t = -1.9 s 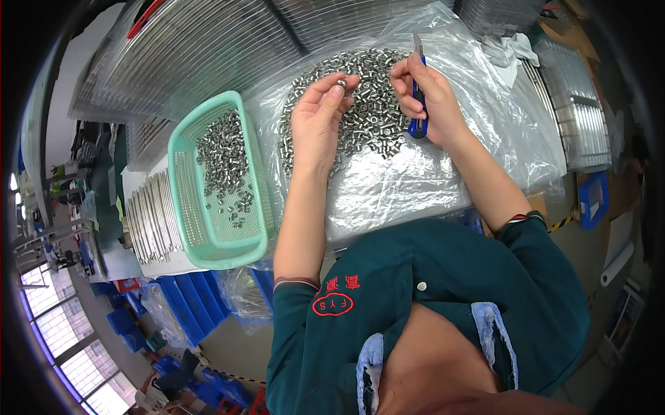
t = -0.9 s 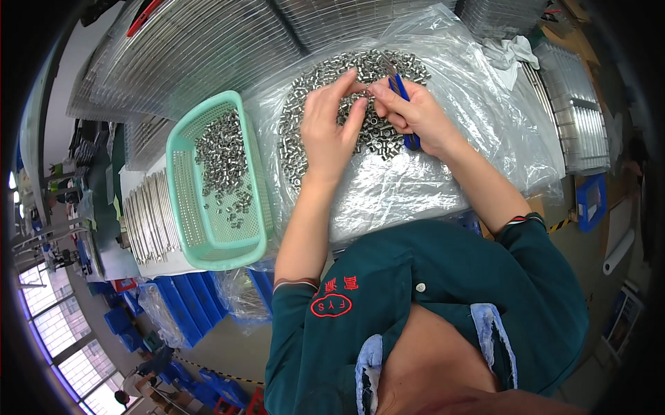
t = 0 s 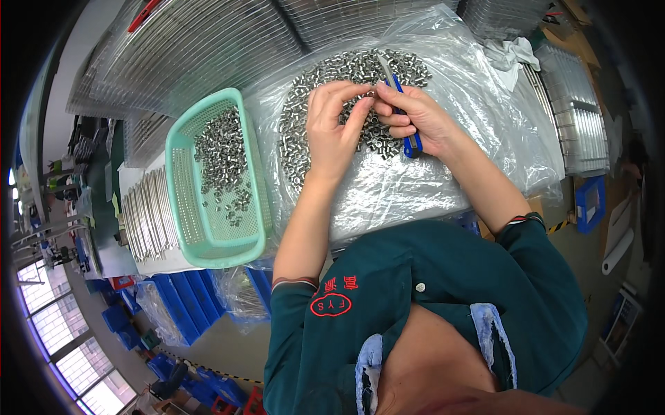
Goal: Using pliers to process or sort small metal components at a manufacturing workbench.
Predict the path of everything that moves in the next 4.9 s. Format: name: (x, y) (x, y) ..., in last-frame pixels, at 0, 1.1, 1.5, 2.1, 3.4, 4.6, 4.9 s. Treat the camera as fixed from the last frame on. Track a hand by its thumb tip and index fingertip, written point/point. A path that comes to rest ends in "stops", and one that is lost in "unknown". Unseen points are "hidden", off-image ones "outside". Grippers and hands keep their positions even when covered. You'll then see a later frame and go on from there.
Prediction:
blue utility knife: (402, 106) (401, 105) (399, 104) (413, 98) (401, 106) stops
small metal ring: (373, 91) (374, 92) (345, 83) hidden hidden hidden hidden
left hand: (369, 102)/(364, 90) (373, 102)/(368, 91) (344, 89)/(341, 80) (335, 99)/(330, 94) (365, 95)/(351, 79) (368, 99)/(365, 88) (367, 98)/(364, 85)
right hand: (382, 84)/(382, 100) (379, 87)/(372, 99) (380, 85)/(359, 96) (405, 62)/(395, 89) (382, 82)/(373, 98) stops

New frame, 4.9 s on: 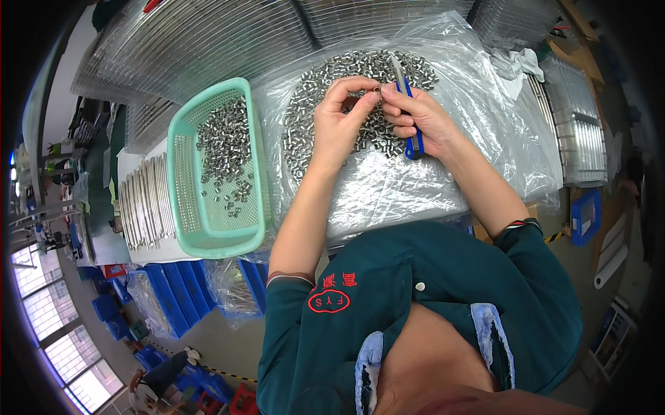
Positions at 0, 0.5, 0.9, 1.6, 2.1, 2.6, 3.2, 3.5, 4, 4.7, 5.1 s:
blue utility knife: (406, 106) (403, 93) (401, 93) (413, 103) stops
small metal ring: (378, 90) (350, 77) (357, 80) (350, 80) (376, 91) (379, 91) (278, 78) hidden hidden hidden hidden
left hand: (376, 96)/(374, 83) (348, 80)/(349, 70) (355, 87)/(351, 78) (347, 83)/(350, 74) (373, 96)/(366, 85) (376, 98)/(373, 86) (286, 82)/(298, 68) (309, 71)/(322, 67) (351, 97)/(346, 91) (376, 99)/(374, 84) (343, 88)/(348, 96)
right hand: (388, 85)/(384, 98) (387, 91)/(383, 79) (386, 94)/(383, 80) (401, 76)/(385, 77) (385, 88)/(383, 101) (385, 89)/(382, 96) (388, 87)/(370, 95) (403, 72)/(382, 90) (391, 81)/(374, 91) (385, 88)/(385, 99) (390, 81)/(374, 96)

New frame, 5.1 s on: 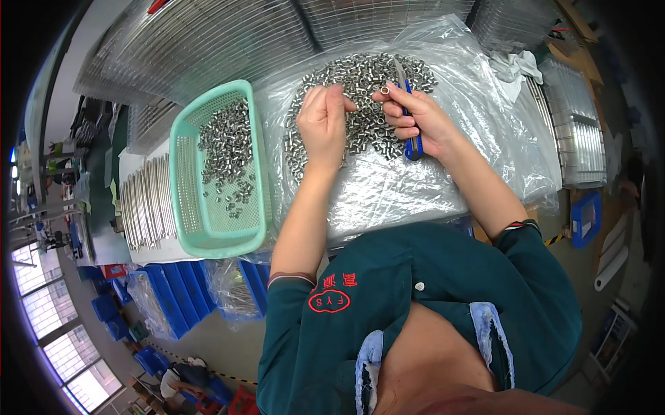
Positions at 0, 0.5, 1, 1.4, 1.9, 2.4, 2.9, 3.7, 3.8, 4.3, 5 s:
small metal ring: (384, 90) (380, 93) (378, 93) (382, 93) (380, 94) (293, 76) hidden hidden hidden hidden hidden
left hand: (343, 91)/(348, 99) (375, 101)/(371, 88) (376, 100)/(372, 87) (378, 101)/(375, 88) (377, 100)/(374, 87) (288, 87)/(299, 72) (333, 96)/(327, 88) (378, 104)/(374, 91) stops
right hand: (390, 84)/(373, 99) (388, 88)/(387, 101) (386, 91)/(388, 102) (388, 91)/(384, 97) (387, 90)/(385, 99) (388, 90)/(369, 96) (408, 69)/(387, 92) (384, 91)/(382, 104) (387, 88)/(380, 101) (390, 86)/(379, 100) (388, 90)/(386, 101)

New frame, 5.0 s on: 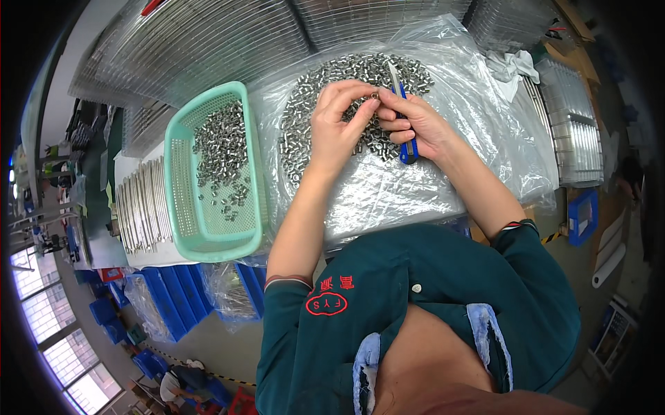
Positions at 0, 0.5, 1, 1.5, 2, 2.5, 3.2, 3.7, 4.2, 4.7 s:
blue utility knife: (402, 111) (408, 102) (399, 95) (403, 90) (414, 89) (403, 104) (402, 106) (414, 98) (417, 102) (402, 108)
small metal ring: (376, 95) (354, 83) (348, 82) (352, 87) (338, 81) (359, 88) (311, 75) hidden hidden hidden
left hand: (372, 102)/(370, 92) (355, 90)/(356, 76) (349, 89)/(341, 80) (352, 93)/(347, 87) (339, 85)/(347, 77) (359, 94)/(348, 68) (321, 81)/(325, 70) (274, 75)/(289, 70) (325, 101)/(322, 94) (361, 93)/(368, 83)
right hand: (384, 91)/(382, 102) (407, 70)/(378, 82) (383, 97)/(381, 83) (386, 96)/(382, 81) (417, 66)/(392, 66) (383, 90)/(374, 98) (385, 90)/(368, 93) (412, 65)/(391, 84) (410, 68)/(387, 85) (381, 94)/(371, 101)

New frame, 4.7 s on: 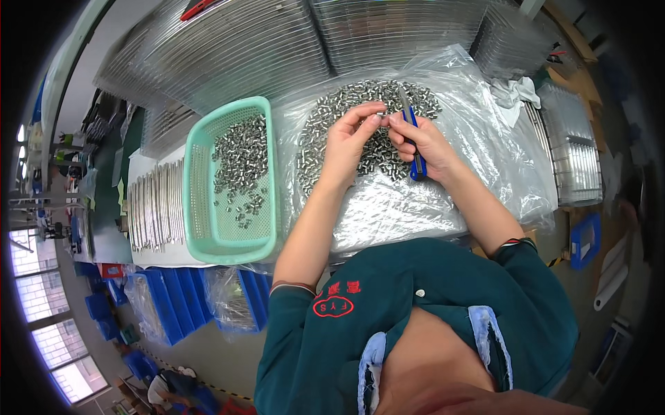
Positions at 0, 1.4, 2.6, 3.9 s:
left hand: (375, 116)/(382, 107) (389, 128)/(383, 115) stops

